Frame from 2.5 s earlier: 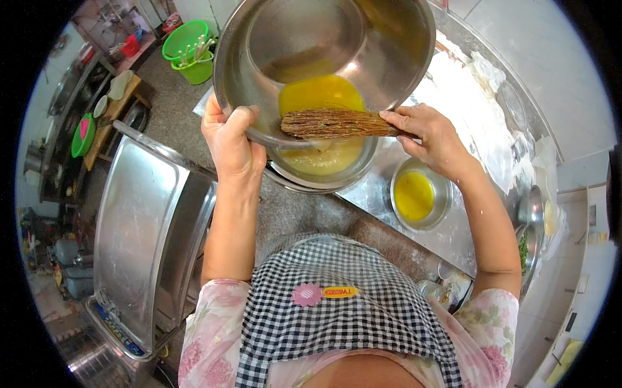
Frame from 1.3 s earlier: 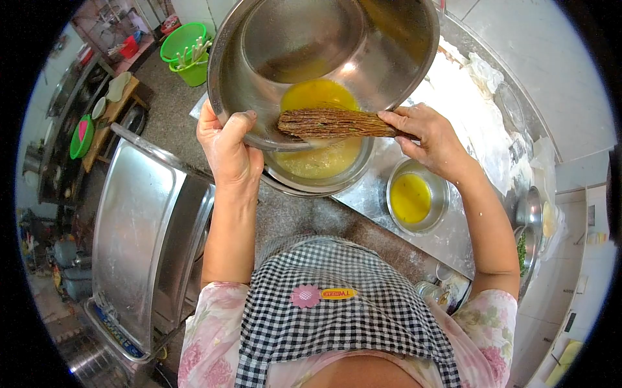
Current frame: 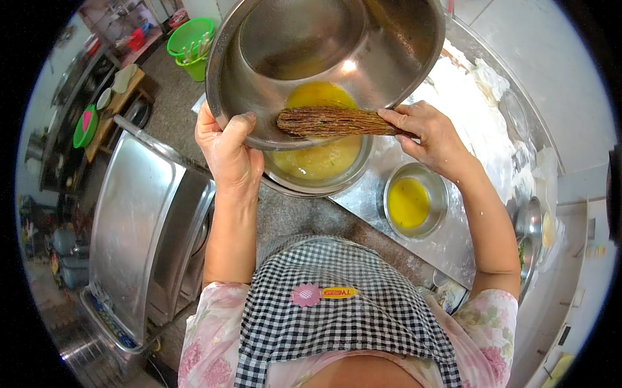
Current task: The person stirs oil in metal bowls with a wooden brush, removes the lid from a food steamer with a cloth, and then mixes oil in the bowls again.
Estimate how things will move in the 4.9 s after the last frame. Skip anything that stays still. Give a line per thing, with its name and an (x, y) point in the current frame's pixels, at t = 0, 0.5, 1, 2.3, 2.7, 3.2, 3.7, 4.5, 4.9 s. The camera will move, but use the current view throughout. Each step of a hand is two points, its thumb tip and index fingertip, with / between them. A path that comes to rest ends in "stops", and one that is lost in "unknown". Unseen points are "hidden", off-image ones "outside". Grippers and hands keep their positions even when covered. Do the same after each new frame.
large shiny steel bowl: (323, 60) (332, 68) (461, 149) (494, 206) (497, 206) (506, 218) (510, 211) (507, 215) (491, 219)
wooden twig brush: (340, 122) (366, 114) (440, 174) (438, 226) (445, 211) (446, 218) (443, 219) (446, 227) (454, 226)
left hand: (249, 115)/(234, 86) (261, 101)/(248, 82) (372, 151)/(367, 147) (427, 202)/(422, 219) (430, 203)/(427, 220) (439, 217)/(435, 230) (437, 197)/(433, 210) (436, 199)/(432, 216) (412, 200)/(411, 224)
right hand: (406, 141)/(383, 111) (428, 132)/(409, 106) (476, 208)/(473, 180) (444, 260)/(448, 230) (448, 248)/(453, 220) (449, 235)/(451, 211) (457, 248)/(453, 226) (460, 250)/(458, 227) (464, 254)/(463, 234)

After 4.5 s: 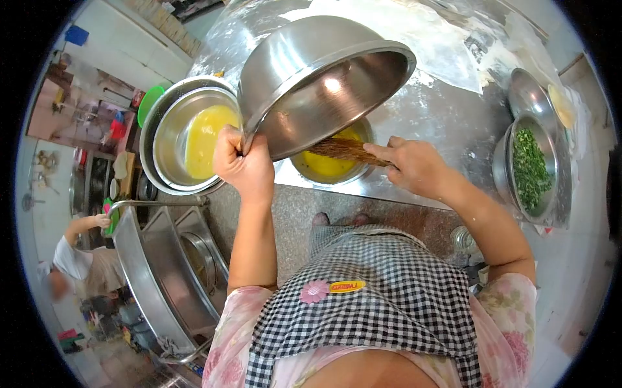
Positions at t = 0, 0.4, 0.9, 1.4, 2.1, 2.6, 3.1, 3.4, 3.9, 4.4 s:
large shiny steel bowl: (324, 84) (290, 109) (395, 80) (423, 114) (423, 114) (423, 114) (423, 114) hidden hidden hidden
wooden twig brush: (348, 151) (362, 145) (350, 169) (343, 150) (358, 131) (537, 136) hidden hidden hidden hidden
steel three-shelf cart: (167, 276) (167, 276) (167, 276) (167, 276) (167, 276) (167, 276) (167, 276) (167, 276) outside (177, 367)
left hand: (254, 133)/(245, 152) (205, 153)/(198, 173) (358, 76)/(352, 71) (330, 83)/(317, 72) (275, 188)/(273, 181) (292, 196)/(291, 188) unknown
right hand: (393, 171)/(370, 144) (407, 174)/(386, 148) (394, 192)/(370, 170) (399, 171)/(372, 146) (399, 153)/(376, 130) (539, 181)/(539, 160) unknown

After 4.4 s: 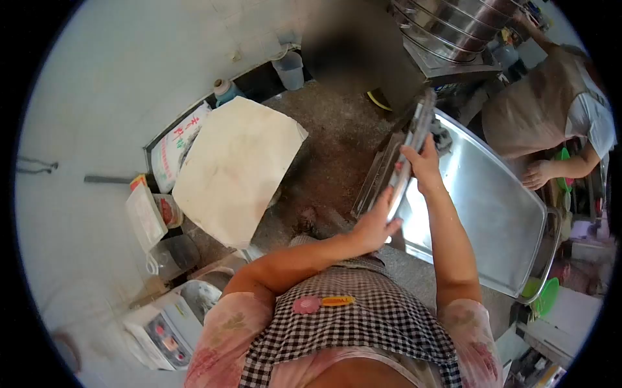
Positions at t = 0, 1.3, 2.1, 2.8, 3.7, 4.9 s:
steel three-shelf cart: (471, 209) (486, 189) (484, 192) (471, 188) (476, 179) (471, 175)
right hand: (403, 146)/(420, 130) (409, 139)/(431, 139) (412, 145)/(422, 152) (405, 153)/(415, 159) (408, 151)/(418, 157) (410, 144)/(421, 150)

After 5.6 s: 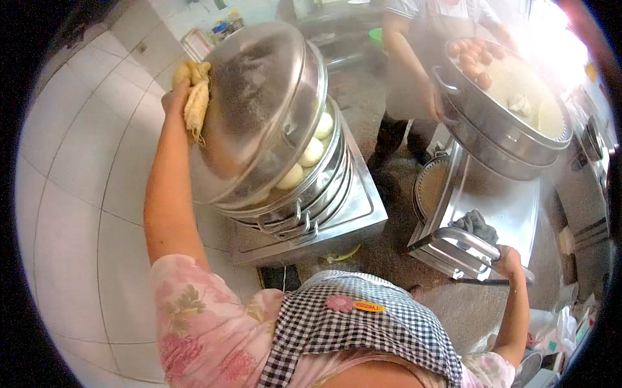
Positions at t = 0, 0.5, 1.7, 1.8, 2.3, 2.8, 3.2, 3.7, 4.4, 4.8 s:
steel three-shelf cart: (481, 213) (490, 215) (517, 217) (459, 102) stops
domed steel steamer lid: (255, 114) (266, 130) (247, 172) stops
yellow cloth: (195, 97) (217, 103) (316, 157) (316, 157) (316, 157) hidden hidden hidden hidden hidden
left hand: (191, 79)/(185, 93) (216, 85)/(204, 95) (457, 211)/(476, 193) (464, 241)/(481, 223) (499, 243)/(510, 228) (549, 243)/(558, 235) (573, 244)/(579, 239) (586, 218)/(589, 214) (595, 169)/(596, 164) (588, 132)/(588, 125)
right hand: (492, 262)/(496, 253) (495, 261)/(497, 251) (493, 264)/(503, 244) (496, 282)/(507, 265) (481, 345)/(485, 341) (494, 342)/(492, 342) (533, 325)/(534, 323) (569, 285)/(569, 282) unknown

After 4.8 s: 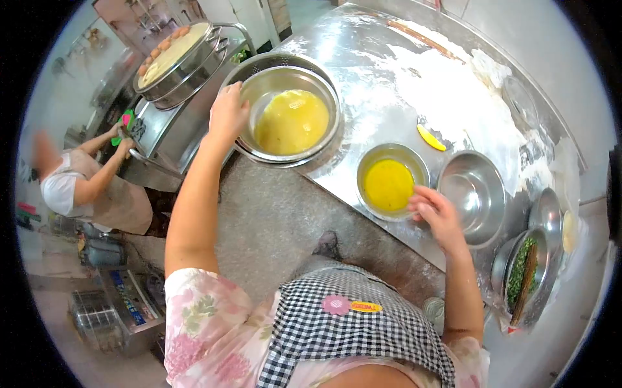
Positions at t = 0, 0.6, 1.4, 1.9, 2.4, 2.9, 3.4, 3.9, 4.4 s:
wooden twig brush: (525, 283) (525, 283) (525, 283) (533, 274) (534, 303) (521, 253) (463, 224) (484, 255) (464, 228)
wide steel mixing bowl: (287, 113) (286, 120) (350, 112) (436, 172) (456, 172) (481, 181) (486, 189) stops
left hand: (243, 101)/(239, 85) (262, 84)/(258, 77) (301, 65)/(309, 59) (396, 127)/(402, 115) (423, 128)/(429, 116) (456, 141)/(459, 130) (462, 151)/(463, 139) stops
right hand: (418, 207)/(414, 191) (330, 142)/(331, 142) (399, 155)/(391, 161) (528, 289)/(535, 286) (531, 329)/(543, 319) (516, 307)/(531, 285) (489, 280)/(500, 248) (514, 301)/(520, 268) (492, 282)/(502, 249)

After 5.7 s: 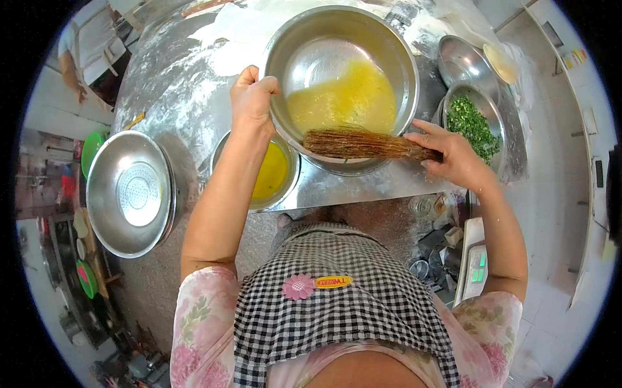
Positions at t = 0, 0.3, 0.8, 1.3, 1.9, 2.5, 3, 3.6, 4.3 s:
wooden twig brush: (367, 145) (374, 133) (369, 122) (369, 122) (372, 121) (374, 120) stops
wide steel mixing bowl: (340, 85) (343, 78) (335, 73) (334, 70) (335, 69) (339, 70) (342, 67) stops
left hand: (275, 87)/(272, 73) (283, 83)/(269, 80) (280, 82)/(268, 80) (275, 82)/(262, 81) (273, 83)/(261, 83) (274, 81)/(262, 82) (276, 77)/(262, 79) (275, 77)/(261, 80) (274, 81)/(256, 89)
right hand: (431, 167)/(410, 136) (432, 149)/(410, 121) (425, 129)/(402, 105) (427, 126)/(400, 103) (428, 127)/(403, 104) (433, 126)/(407, 101) (434, 126)/(409, 100) (437, 126)/(412, 100) (438, 125)/(414, 99)

